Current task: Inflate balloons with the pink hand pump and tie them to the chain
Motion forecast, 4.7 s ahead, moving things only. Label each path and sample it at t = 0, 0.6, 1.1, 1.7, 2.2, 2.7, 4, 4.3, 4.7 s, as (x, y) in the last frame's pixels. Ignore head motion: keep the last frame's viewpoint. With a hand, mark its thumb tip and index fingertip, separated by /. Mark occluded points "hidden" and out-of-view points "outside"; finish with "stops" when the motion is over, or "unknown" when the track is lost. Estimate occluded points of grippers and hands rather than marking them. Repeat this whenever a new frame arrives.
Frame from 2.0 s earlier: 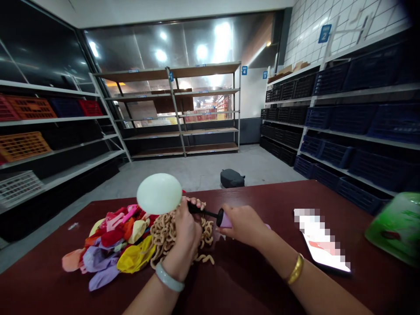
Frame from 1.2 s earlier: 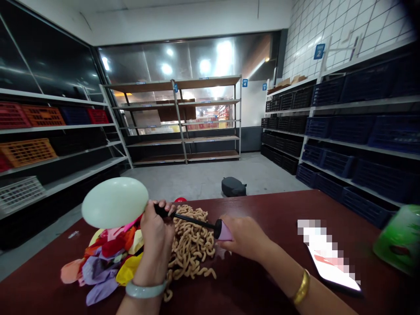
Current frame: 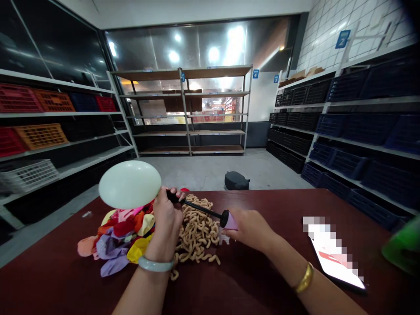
pale white balloon: (130, 184) (181, 188) (135, 187) (178, 188) (157, 183) (147, 187) (168, 191) (171, 186) (122, 169)
left hand: (169, 184)/(168, 190) (207, 200)/(209, 206) (172, 187)/(175, 195) (205, 199)/(210, 205) (192, 191)/(193, 197) (188, 190)/(191, 196) (206, 198)/(209, 202) (207, 197)/(209, 203) (173, 174)/(173, 182)
right hand: (225, 230)/(230, 218) (223, 231)/(229, 219) (226, 229)/(228, 213) (224, 229)/(230, 215) (222, 229)/(227, 213) (224, 229)/(228, 213) (224, 231)/(231, 217) (221, 232)/(228, 217) (224, 226)/(228, 209)

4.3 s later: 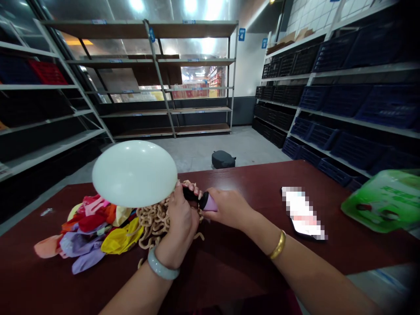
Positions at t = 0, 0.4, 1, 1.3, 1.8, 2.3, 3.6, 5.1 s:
pale white balloon: (135, 173) (49, 158) (141, 165) (110, 163) (119, 145) (140, 155) (128, 170) (118, 153)
pink hand pump: (211, 202) (212, 196) (220, 195) (218, 190) (221, 177) (215, 180) (218, 184) (214, 188)
left hand: (183, 180)/(187, 187) (137, 159)/(140, 168) (194, 177)/(197, 182) (171, 168)/(174, 175) (172, 157)/(176, 165) (163, 160)/(165, 164) (136, 167)/(146, 172) (174, 167)/(180, 173)
right hand: (202, 213)/(209, 198) (205, 207)/(210, 190) (212, 203)/(215, 189) (215, 196)/(215, 182) (216, 184)/(217, 172) (208, 188)/(212, 173) (211, 191)/(214, 177) (207, 195)/(211, 181)

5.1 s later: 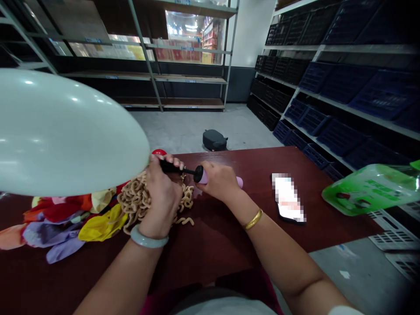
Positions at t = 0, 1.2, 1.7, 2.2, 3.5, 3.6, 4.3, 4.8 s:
pale white balloon: (66, 133) (100, 135) (50, 136) outside (71, 129) (79, 126) (47, 155) (129, 128)
pink hand pump: (204, 176) (205, 175) (201, 177) (201, 178) (200, 179) (201, 180) (218, 185) (244, 185)
left hand: (155, 154)/(163, 160) (164, 155)/(172, 161) (136, 151)/(143, 157) (125, 150)/(134, 158) (163, 155)/(168, 160) (167, 156)/(171, 159) (134, 154)/(147, 161) (166, 153)/(170, 170)
right hand: (197, 182)/(201, 168) (197, 181)/(202, 167) (191, 184)/(199, 172) (193, 185)/(199, 172) (190, 189)/(190, 172) (192, 189)/(192, 173) (195, 182)/(200, 177) (214, 177)/(220, 170)

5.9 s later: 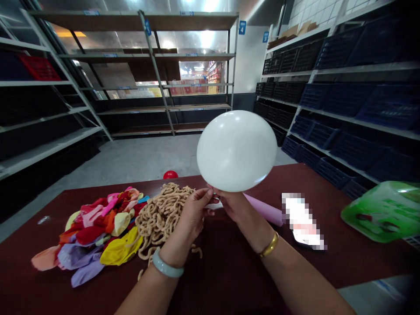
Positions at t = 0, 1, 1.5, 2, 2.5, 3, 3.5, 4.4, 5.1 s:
pale white balloon: (237, 151) (226, 154) (253, 143) (253, 147) (238, 152) (198, 140) (112, 135) (141, 147) (156, 151)
tan plastic chain link: hidden hidden hidden hidden hidden hidden (156, 197) (178, 182) (174, 187)
left hand: (215, 191)/(215, 192) (210, 192)/(201, 188) (213, 192)/(212, 188) (219, 196)/(218, 206) (217, 195)/(217, 194) (199, 185)/(202, 192) (124, 180)/(127, 185) (160, 176)/(163, 183) (169, 180)/(171, 183)

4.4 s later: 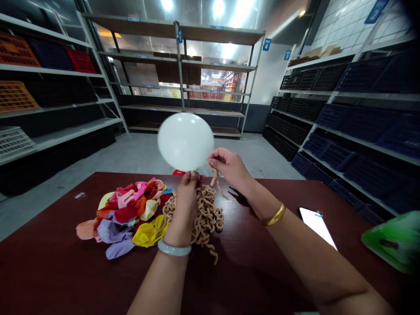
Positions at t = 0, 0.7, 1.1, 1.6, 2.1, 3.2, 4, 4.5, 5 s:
pale white balloon: (186, 142) (195, 147) (199, 143) (222, 151) (273, 153) (240, 156) (223, 153) (232, 152) (228, 147)
tan plastic chain link: (215, 178) (208, 182) (208, 170) (209, 179) (234, 173) (224, 193) (229, 192) (231, 191) (232, 190)
left hand: (198, 170)/(198, 177) (204, 175)/(202, 179) (209, 177)/(207, 182) (224, 178)/(218, 179) (245, 174)/(240, 171) (224, 187)/(225, 189) (226, 186)/(229, 189) stops
right hand: (209, 161)/(209, 162) (208, 171)/(208, 172) (206, 158)/(206, 159) (226, 183)/(225, 195) (226, 177)/(222, 179) (229, 195)/(225, 193) (234, 187)/(233, 187) stops

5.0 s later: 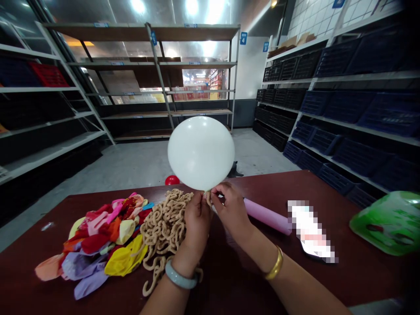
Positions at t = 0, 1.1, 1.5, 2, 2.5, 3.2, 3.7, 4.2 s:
pale white balloon: (201, 153) (197, 159) (193, 151) (201, 149) (202, 160) (191, 159) (208, 155) (186, 153)
tan plastic chain link: (209, 199) (210, 204) (209, 204) (208, 204) (211, 203) (217, 201) (215, 195) (199, 174)
left hand: (205, 197)/(211, 198) (207, 198)/(212, 198) (206, 200)/(211, 194) (205, 193)/(210, 195) (210, 194)/(212, 199) (219, 195)/(215, 200) (212, 196)/(216, 194) (189, 192)/(191, 188)
right hand: (213, 194)/(212, 195) (210, 194)/(210, 192) (213, 195)/(211, 199) (214, 187)/(211, 194) (214, 190)/(211, 192) (217, 185)/(215, 190) (211, 191)/(211, 193) (195, 166)/(195, 166)

